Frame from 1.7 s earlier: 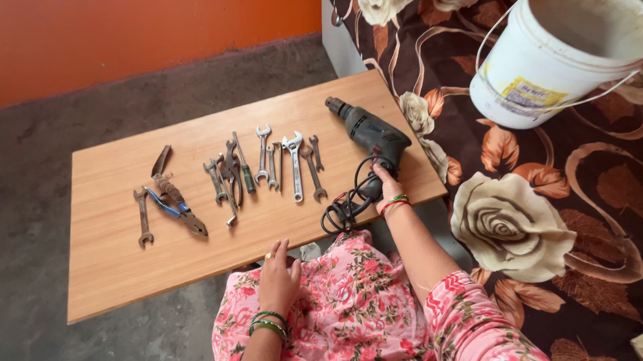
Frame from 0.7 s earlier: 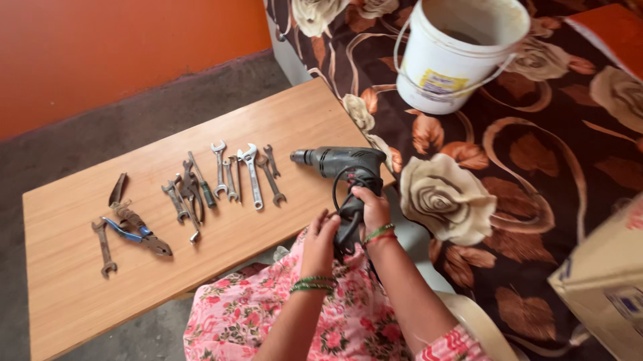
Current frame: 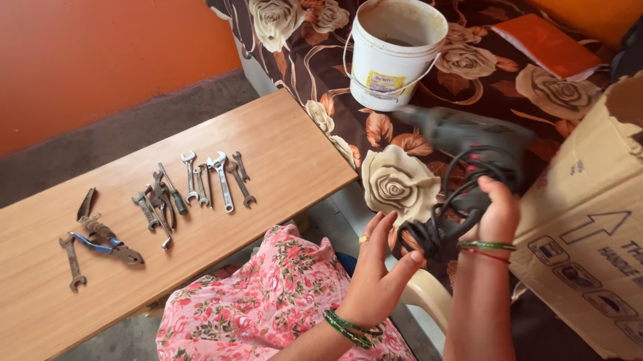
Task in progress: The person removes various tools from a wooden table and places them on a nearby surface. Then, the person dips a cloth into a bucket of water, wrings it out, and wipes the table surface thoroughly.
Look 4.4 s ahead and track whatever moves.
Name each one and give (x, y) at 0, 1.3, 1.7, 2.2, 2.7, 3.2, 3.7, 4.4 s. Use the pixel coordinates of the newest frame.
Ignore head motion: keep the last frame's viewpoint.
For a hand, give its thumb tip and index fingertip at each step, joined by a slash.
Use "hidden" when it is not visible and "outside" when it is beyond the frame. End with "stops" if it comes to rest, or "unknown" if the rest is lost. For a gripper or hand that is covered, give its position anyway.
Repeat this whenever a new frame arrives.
dark green corded drill: (480, 145) (487, 129) stops
white plastic bucket: (394, 55) (394, 55) (383, 54) (309, 52) (250, 100) (257, 109) stops
rusty open-end wrench: (240, 185) (240, 185) (240, 185) (240, 185) (240, 185) (240, 185) (240, 185) (248, 198)
left hand: (418, 255)/(393, 213) (332, 228)/(313, 205) (301, 240)/(282, 219) (258, 241)/(241, 224) (244, 243)/(225, 229) (238, 239)/(220, 225) (234, 252)/(230, 247) (235, 257)/(232, 251)
right hand: (487, 179)/(484, 169) (390, 77)/(411, 30) (386, 73)/(392, 59) (324, 71)/(331, 53) (261, 119)/(261, 104) (260, 138)/(258, 116) (241, 237)/(240, 206) (255, 217)/(265, 208)

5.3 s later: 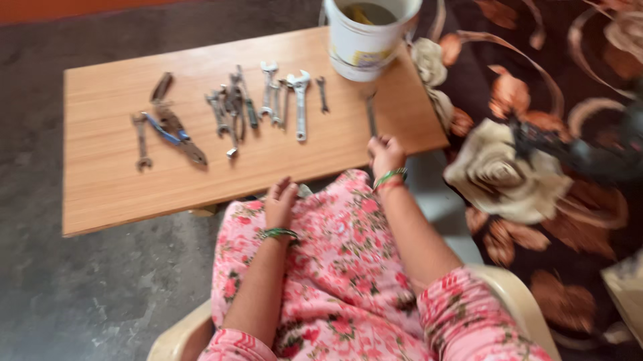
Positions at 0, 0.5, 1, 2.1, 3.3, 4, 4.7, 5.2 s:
rusty open-end wrench: (371, 115) (562, 48) (562, 85) hidden (576, 91) stops
silver adjustable wrench: (300, 105) (300, 105) (300, 105) (300, 105) (514, 58) (547, 91) stops
thin flat metal tool with bent tip: (285, 103) (285, 103) (285, 103) (285, 103) (285, 103) (285, 103) (291, 102) (327, 119)
left hand: (293, 187)/(288, 177) (286, 187)/(282, 179) (282, 188)/(278, 181) (268, 172)/(290, 171) (326, 187)/(316, 172) (315, 180)/(307, 165) (292, 125)/(289, 125) (327, 144)/(328, 145)
right hand: (373, 140)/(374, 140) (553, 63)/(549, 59) (541, 100)/(553, 102) (296, 139)/(313, 116) (495, 72)/(501, 69) (462, 77)/(481, 60) (318, 160)/(321, 140) (334, 140)/(329, 139)

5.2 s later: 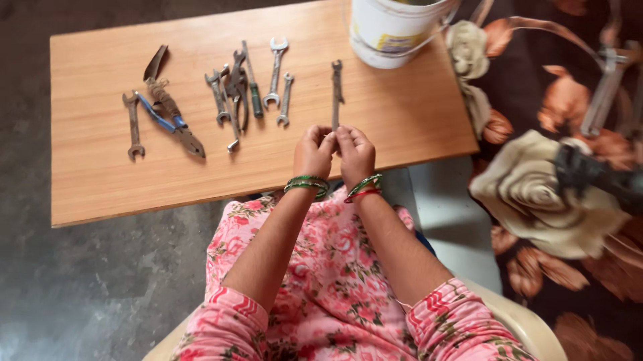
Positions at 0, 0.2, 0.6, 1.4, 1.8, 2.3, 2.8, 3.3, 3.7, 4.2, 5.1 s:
thin flat metal tool with bent tip: (336, 105) (349, 102) (462, 94) (625, 76) hidden hidden hidden hidden (639, 87) stops
small dark open-end wrench: (340, 80) (340, 80) (340, 80) (340, 80) (340, 80) (340, 80) (341, 88) (339, 119) (330, 126) (406, 110) (625, 78)
left hand: (333, 133)/(334, 133) (346, 139)/(346, 137) (443, 148)/(438, 126) (511, 160)/(513, 123) (417, 155)/(414, 127) (321, 158)/(306, 131) (326, 150)/(299, 125) (326, 155)/(304, 131) (328, 142)/(323, 135) (399, 125)/(391, 103) (407, 161)/(404, 153)
right hand: (342, 129)/(336, 127) (353, 132)/(349, 130) (442, 126)/(440, 119) (610, 98)/(611, 96) (608, 73)/(617, 62) (342, 121)/(352, 99) (342, 107)/(347, 99) (351, 131)/(354, 126) (337, 132)/(341, 130) (414, 155)/(413, 139) (628, 96)/(630, 84)

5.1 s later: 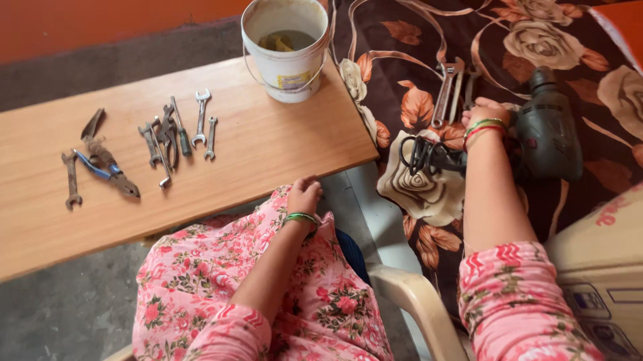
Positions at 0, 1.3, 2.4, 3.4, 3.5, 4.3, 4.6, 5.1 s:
small silver open-end wrench: (211, 138) (211, 138) (238, 182) (429, 78) (452, 83) (454, 80) hidden hidden
left hand: (318, 180)/(317, 173) (210, 196)/(219, 189) (224, 199)/(234, 193) (346, 166)/(345, 151) (338, 171)/(335, 161) (313, 181)/(310, 172) (316, 177)/(313, 166) (225, 191)/(225, 180)
right hand: (477, 102)/(477, 93) (222, 184)/(217, 160) (250, 198)/(258, 190) (422, 101)/(427, 91) (446, 100)/(452, 90) (467, 100)/(478, 84) (408, 86)/(409, 70) (231, 195)/(223, 184)

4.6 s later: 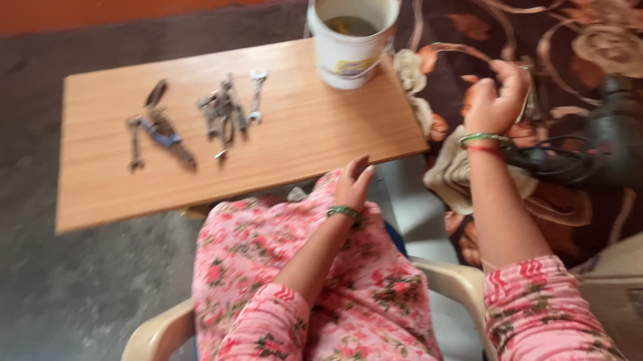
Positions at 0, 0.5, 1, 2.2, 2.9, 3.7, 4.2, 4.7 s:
green-handled screwdriver: (237, 106) (237, 106) (237, 106) (341, 123) (536, 89) stops
left hand: (371, 167)/(367, 156) (277, 170)/(276, 160) (240, 166)/(245, 160) (324, 166)/(328, 161) (389, 165)/(386, 159) (319, 175)/(318, 170) (259, 155)/(260, 150) (277, 125)/(274, 119)
right hand: (490, 82)/(496, 65) (286, 175)/(280, 164) (252, 139)/(247, 122) (340, 156)/(347, 142) (532, 114)/(545, 110) (543, 119)/(552, 96) (303, 144)/(301, 128) (300, 145)/(299, 129)

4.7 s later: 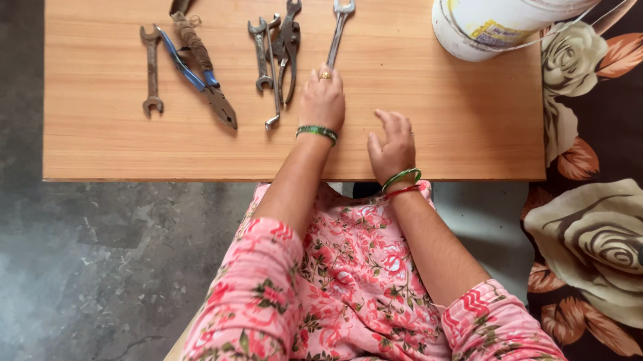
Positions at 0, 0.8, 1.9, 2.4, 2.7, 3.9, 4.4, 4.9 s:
large silver open-end wrench: (336, 40) (335, 108) outside outside outside hidden hidden hidden
long offset ring spanner: (273, 73) (273, 73) (273, 73) (273, 73) (273, 73) (273, 73) (269, 71) (318, 65)
left hand: (337, 87)/(334, 76) (337, 136)/(339, 132) outside outside outside (318, 145)/(305, 133) (280, 114)/(266, 114) (313, 132)/(315, 129)
right hand: (372, 133)/(378, 110) (345, 155)/(344, 146) outside outside outside (351, 157)/(359, 158) (357, 155)/(362, 134) (348, 158)/(349, 148)

